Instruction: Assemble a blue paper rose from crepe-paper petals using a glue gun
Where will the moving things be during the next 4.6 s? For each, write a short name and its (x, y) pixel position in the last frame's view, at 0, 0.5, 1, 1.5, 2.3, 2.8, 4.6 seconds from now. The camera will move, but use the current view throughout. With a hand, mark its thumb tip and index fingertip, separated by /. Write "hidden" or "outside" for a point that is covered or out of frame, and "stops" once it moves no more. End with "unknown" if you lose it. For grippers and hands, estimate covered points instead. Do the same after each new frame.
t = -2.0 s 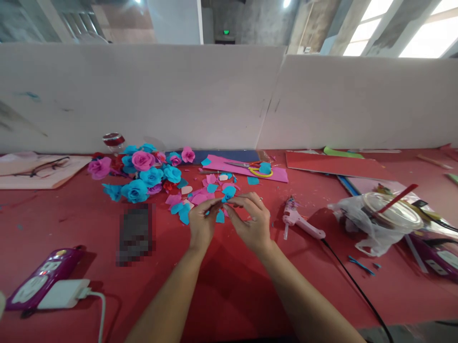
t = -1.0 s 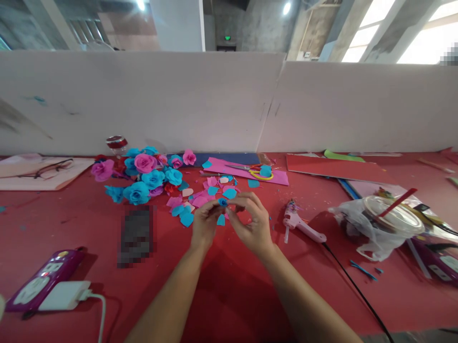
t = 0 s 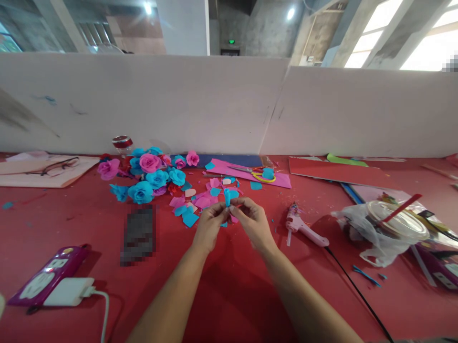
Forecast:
partly assembled blue paper rose: (228, 198) (230, 199) (234, 197) (232, 198) (221, 210) (220, 209) (187, 198)
left hand: (232, 209)/(235, 209) (234, 209)/(235, 210) (234, 209)/(235, 203) (236, 210)/(237, 205) (233, 207)/(234, 211) (235, 210)/(235, 206) (205, 195)/(203, 192)
right hand: (232, 208)/(231, 205) (232, 206)/(231, 205) (236, 203)/(234, 207) (235, 207)/(236, 215) (241, 200)/(239, 199) (245, 197)/(236, 198) (215, 198)/(214, 198)

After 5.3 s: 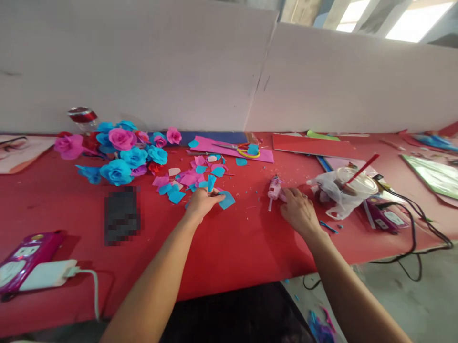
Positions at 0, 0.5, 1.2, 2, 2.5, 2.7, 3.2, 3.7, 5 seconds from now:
pink hot glue gun: (278, 191) (272, 199) (248, 206) (251, 200) (253, 196) (253, 196) (255, 196) (257, 196) (266, 184)
left hand: (225, 196)/(221, 197) (221, 198)/(218, 200) (221, 199)/(217, 201) (220, 205)/(216, 201) stops
right hand: (286, 204)/(281, 193) (268, 210)/(266, 207) (244, 213)/(240, 211) (246, 207)/(240, 202) (248, 204)/(242, 201) (248, 203)/(245, 202) (249, 203)/(242, 199) (250, 203)/(245, 201) (268, 192)/(267, 188)

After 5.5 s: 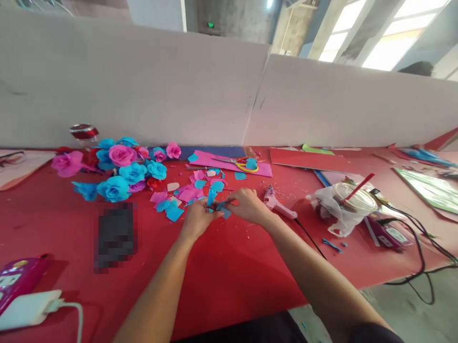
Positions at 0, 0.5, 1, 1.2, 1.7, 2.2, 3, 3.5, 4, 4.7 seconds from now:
partly assembled blue paper rose: (211, 196) (209, 187) (217, 191) (220, 191) (219, 188) (218, 190) (213, 188) (215, 190) (216, 189) (223, 189)
blue crepe-paper petal: (224, 209) (224, 188) (226, 189) (226, 189) (222, 187) (220, 190) (214, 188) (216, 189) (217, 189) (224, 189)
left hand: (222, 210)/(218, 207) (214, 195)/(218, 203) (221, 200)/(218, 212) (221, 199)/(218, 212) (217, 197)/(215, 207) (212, 203)/(219, 203) (217, 198)/(220, 206) (215, 201)/(219, 210) (212, 204)/(218, 211) (214, 196)/(215, 196)
right hand: (227, 204)/(224, 206) (231, 186)/(230, 195) (231, 187)/(230, 201) (231, 186)/(229, 202) (227, 193)/(221, 201) (217, 202)/(218, 192) (226, 195)/(222, 190) (220, 198)/(219, 193) (219, 198)/(219, 196) (222, 198)/(223, 198)

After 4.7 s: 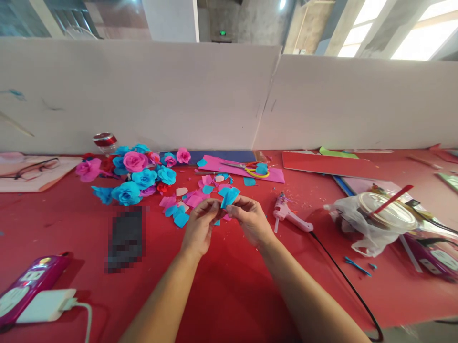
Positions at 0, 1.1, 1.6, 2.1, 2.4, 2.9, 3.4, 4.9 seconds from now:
partly assembled blue paper rose: (229, 198) (224, 195) (228, 201) (221, 200) (221, 202) (217, 199) (228, 204) (214, 194)
blue crepe-paper petal: (230, 198) (224, 195) (228, 201) (221, 200) (221, 202) hidden hidden hidden
right hand: (228, 208)/(228, 207) (223, 212)/(227, 201) (224, 210)/(224, 208) (222, 209)/(222, 212) (221, 211)/(221, 213) (228, 206)/(230, 204) (220, 212)/(218, 208) (221, 210)/(217, 209)

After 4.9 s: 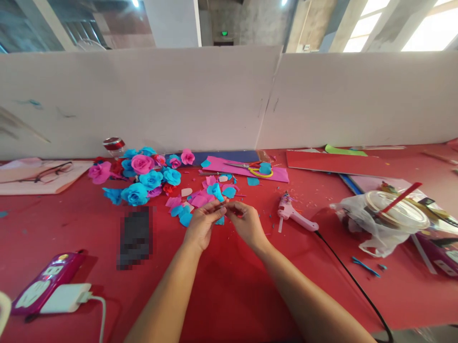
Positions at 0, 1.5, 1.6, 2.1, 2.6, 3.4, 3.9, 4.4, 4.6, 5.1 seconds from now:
partly assembled blue paper rose: (218, 193) hidden (211, 199) (213, 202) (237, 218) (241, 221) (241, 223) (241, 223) (241, 223) (233, 216)
pink hot glue gun: (290, 212) (288, 209) (287, 209) (302, 205) (270, 244) (268, 237) (268, 235) (269, 231) (269, 231) (290, 209)
blue crepe-paper petal: hidden (219, 216) (219, 216) (235, 223) (235, 237) (236, 233) (236, 235) (236, 235) (236, 235) (236, 230)
right hand: (225, 210)/(221, 209) (293, 218)/(293, 206) (293, 217)/(293, 205) (296, 211)/(291, 217) (266, 252)/(269, 258) (262, 244)/(268, 248) (263, 240)/(274, 249) (263, 236)/(269, 243) (265, 235)/(270, 239) (270, 217)/(263, 207)

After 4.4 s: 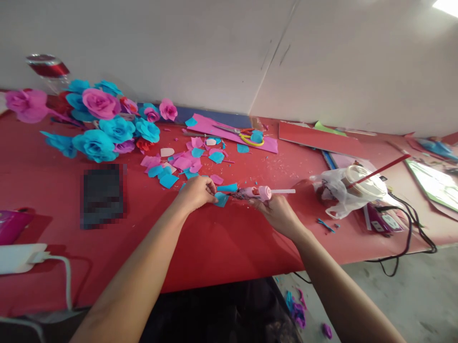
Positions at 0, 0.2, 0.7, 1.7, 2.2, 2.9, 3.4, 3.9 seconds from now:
partly assembled blue paper rose: (228, 188) (228, 188) (221, 179) (202, 148) (208, 153) (210, 153) (216, 152) (217, 154)
pink hot glue gun: (258, 194) (257, 195) (279, 176) stops
blue crepe-paper petal: (221, 199) (221, 199) (223, 194) (226, 152) (227, 152) (224, 153) stops
left hand: (217, 201)/(213, 195) (216, 202)/(213, 194) (219, 195)/(214, 185) (211, 161)/(211, 168) (213, 165)/(210, 165) (213, 166)/(210, 166) (213, 167)/(213, 165) (216, 166)/(214, 168)
right hand: (250, 200)/(253, 206) (252, 199)/(254, 203) (258, 182)/(252, 173) (239, 153)/(234, 155) (236, 155)/(230, 153) (235, 156)/(227, 152) (231, 157)/(222, 152) (227, 162)/(228, 156)

